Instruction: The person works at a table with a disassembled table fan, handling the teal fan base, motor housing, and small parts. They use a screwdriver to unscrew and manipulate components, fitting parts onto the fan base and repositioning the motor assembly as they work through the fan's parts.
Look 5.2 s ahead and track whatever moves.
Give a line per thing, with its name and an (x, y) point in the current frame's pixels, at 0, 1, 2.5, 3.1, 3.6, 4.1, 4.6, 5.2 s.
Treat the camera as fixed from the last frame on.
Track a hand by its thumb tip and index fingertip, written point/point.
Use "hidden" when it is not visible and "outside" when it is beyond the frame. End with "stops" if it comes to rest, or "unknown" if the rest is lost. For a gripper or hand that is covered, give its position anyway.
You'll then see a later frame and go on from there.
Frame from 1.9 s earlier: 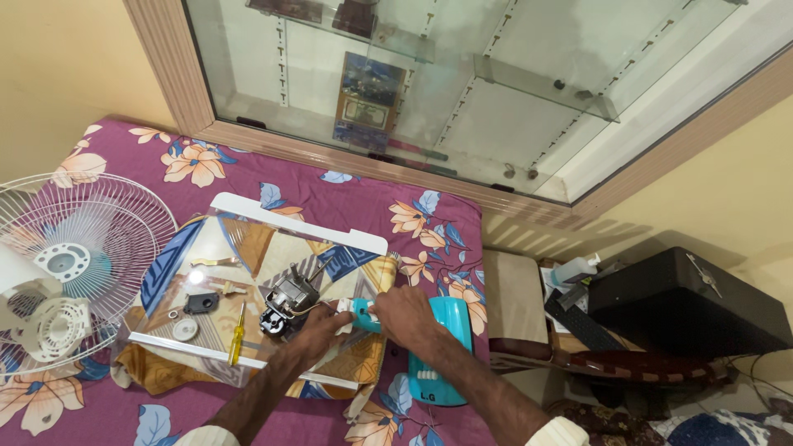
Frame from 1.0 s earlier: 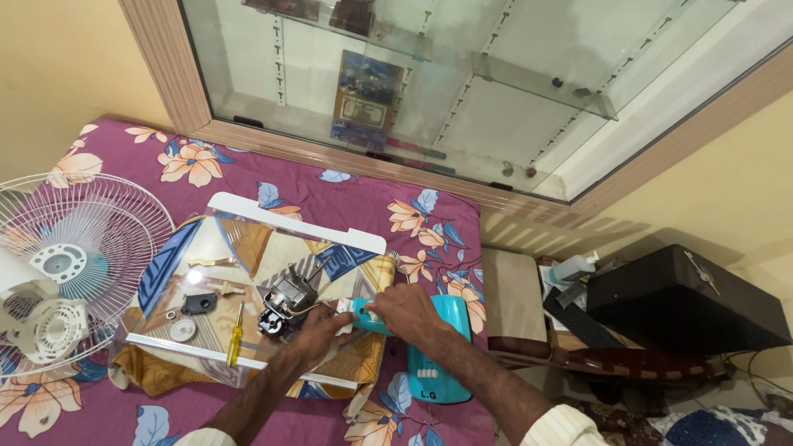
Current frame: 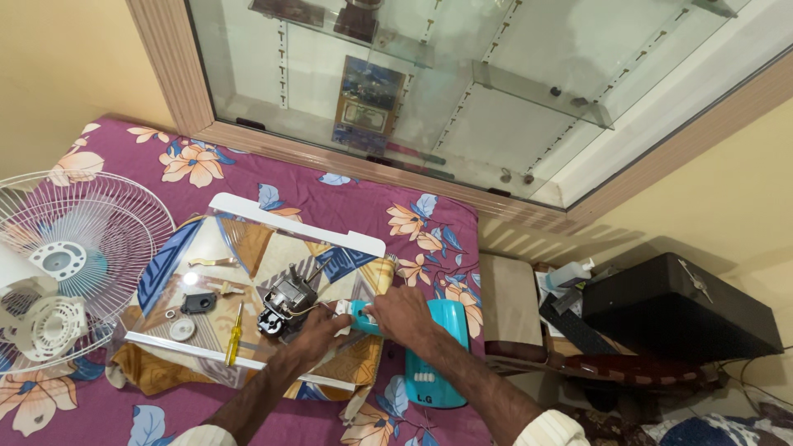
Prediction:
yellow-handled screwdriver: hidden (384, 307) (379, 307) (384, 301) (380, 309) (381, 290) (378, 292) (381, 297)
left hand: (349, 317)/(355, 310) (349, 309)/(350, 320) (345, 305)/(345, 317) (348, 314)/(344, 322) (344, 320)/(336, 317) (348, 323)/(339, 317) (328, 308)/(333, 312) (321, 303)/(328, 310)
right hand: (365, 310)/(384, 311) (375, 340)/(374, 299) (370, 338)/(369, 302) (371, 331)/(375, 299) (370, 332)/(374, 298) (368, 300)/(380, 299) (363, 311)/(380, 303) (365, 316)/(383, 305)

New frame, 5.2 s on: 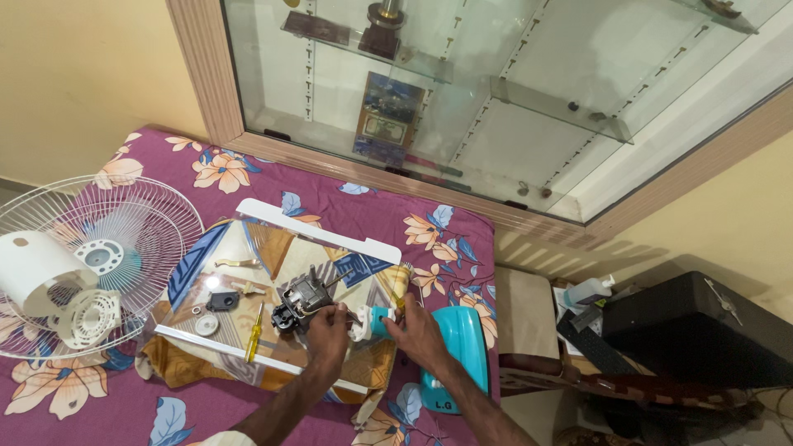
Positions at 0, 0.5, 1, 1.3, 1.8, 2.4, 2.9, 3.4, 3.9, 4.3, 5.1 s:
left hand: (341, 306)/(348, 313) (369, 332)/(365, 323) (374, 329)/(368, 319) (373, 320)/(373, 327) (371, 326)/(371, 329) (369, 327)/(370, 324) (365, 338)/(357, 323) (364, 346)/(360, 328) (364, 345)/(351, 326) (361, 352)/(360, 328) (355, 339)/(356, 329)
right hand: (384, 320)/(401, 311) (387, 319)/(395, 309) (395, 344)/(403, 309) (401, 342)/(404, 305) (401, 340)/(405, 311) (387, 318)/(404, 312) (379, 321)/(400, 301) (376, 310)/(397, 303) (377, 307)/(394, 307) (407, 350)/(401, 310) (400, 351)/(407, 307)

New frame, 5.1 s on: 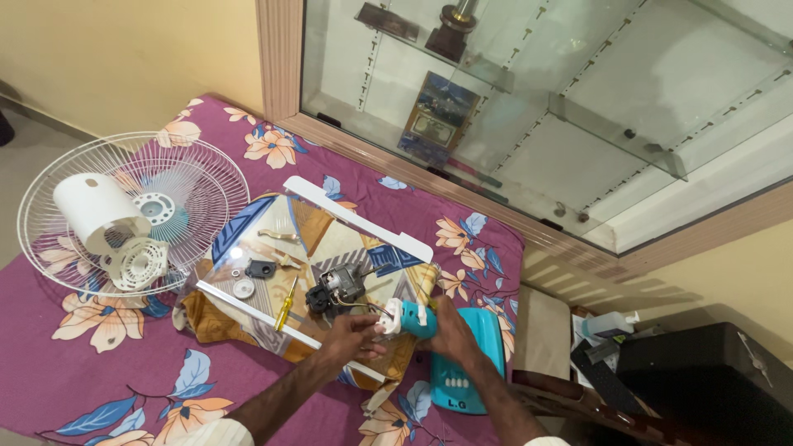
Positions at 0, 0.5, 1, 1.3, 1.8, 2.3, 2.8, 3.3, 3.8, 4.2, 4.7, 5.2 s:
teal fan base with neck: (470, 347) (480, 344) (495, 331) (495, 324) (492, 327) (479, 327) (474, 338) (470, 343) (479, 330) (482, 314) (476, 323) (471, 338)
left hand: (378, 327)/(379, 318) (383, 324)/(381, 311) (383, 316)/(385, 314) (383, 316)/(386, 315) (376, 316)/(380, 314) (380, 326)/(380, 318) (379, 330)/(382, 316) (366, 326)/(367, 314) (354, 317)/(331, 264) (339, 306)/(334, 260) (335, 307)/(333, 260) (329, 295)/(333, 258)
right hand: (419, 347)/(432, 305) (419, 332)/(432, 303) (421, 329)/(447, 293) (436, 321)/(447, 290) (431, 330)/(441, 290) (431, 323)/(438, 288) (427, 328)/(442, 283) (433, 327)/(437, 301) (442, 320)/(442, 295) (438, 307)/(453, 278) (435, 315)/(443, 285) (425, 335)/(444, 291)

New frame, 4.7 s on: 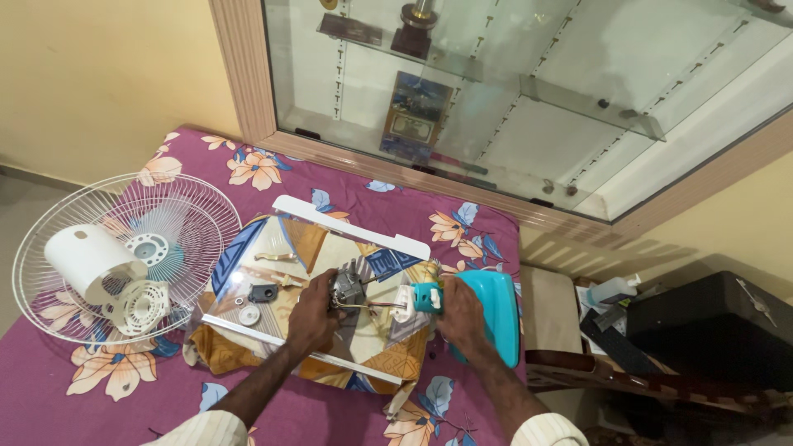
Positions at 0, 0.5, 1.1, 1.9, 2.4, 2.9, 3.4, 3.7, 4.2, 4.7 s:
teal fan base with neck: (481, 311) (479, 326) stops
left hand: (342, 317)/(333, 271) (334, 307)/(332, 270) (332, 311)/(327, 273) (329, 319)/(320, 278) (374, 332)/(368, 309) (390, 332)/(386, 314) (391, 333)/(382, 318) (394, 335)/(385, 328) (398, 325)/(384, 320) (390, 311)/(384, 309)
right hand: (440, 309)/(443, 280) (434, 330)/(445, 285) (430, 330)/(438, 293) (437, 330)/(440, 293) (438, 331)/(447, 288) (434, 331)/(442, 298) (433, 328)/(437, 291) (430, 330)/(432, 291) (430, 330)/(435, 290) (433, 326)/(437, 297)

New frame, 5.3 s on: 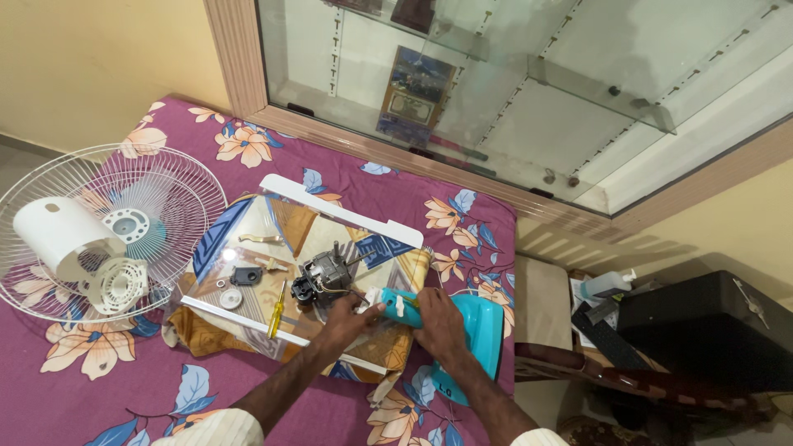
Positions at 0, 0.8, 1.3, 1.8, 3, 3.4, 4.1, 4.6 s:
teal fan base with neck: (465, 333) (474, 324) (478, 318) (478, 302) (465, 318) (461, 319) (458, 319) (464, 326)
yellow-handled screwdriver: hidden (412, 306) (410, 298) hidden (412, 288) (416, 288) (420, 287) hidden
left hand: (380, 306)/(376, 306) (372, 317)/(375, 323) (371, 308)/(377, 324) (373, 307)/(384, 327) (369, 307)/(368, 302) (362, 314)/(365, 301) (369, 322)/(367, 301) (377, 319)/(374, 305)
right hand: (419, 327)/(421, 301) (425, 335)/(421, 310) (431, 339)/(423, 303) (433, 317)/(423, 295) (411, 328)/(413, 290) (416, 323)/(416, 290) (415, 319)/(416, 284) (420, 316)/(422, 288)

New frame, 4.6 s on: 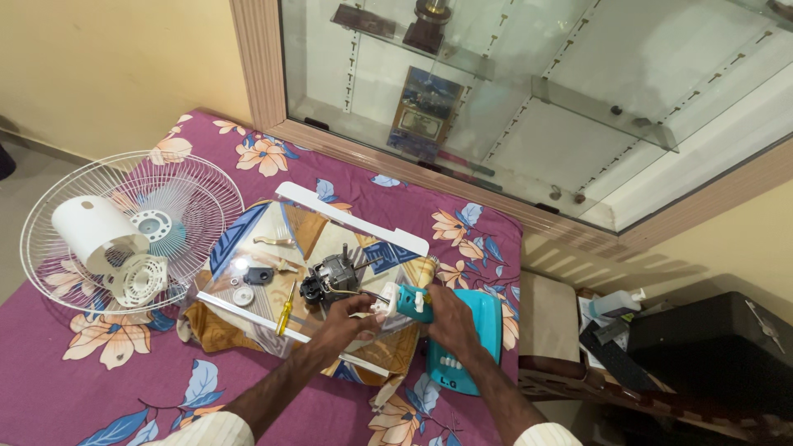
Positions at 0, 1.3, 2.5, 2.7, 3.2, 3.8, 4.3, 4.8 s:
teal fan base with neck: (466, 330) (468, 323) (473, 312) (471, 303) (469, 309) (472, 310) (481, 316) (479, 314)
metal fan motor: (331, 279) (331, 279) (334, 280) (332, 279) (340, 269) (349, 289) (356, 317) (356, 301)
left hand: (383, 319)/(380, 306) (368, 321)/(373, 302) (343, 305)/(318, 297) (342, 310)/(301, 263) (340, 300)/(322, 261) (355, 314)/(338, 301) (353, 310)/(333, 339) (353, 290)/(334, 320)
right hand: (424, 319)/(426, 291) (421, 329)/(432, 318) (423, 308)/(442, 279) (424, 297)/(441, 270) (418, 291)/(440, 265) (427, 296)/(447, 269) (441, 308)/(456, 271) (439, 306)/(454, 272)

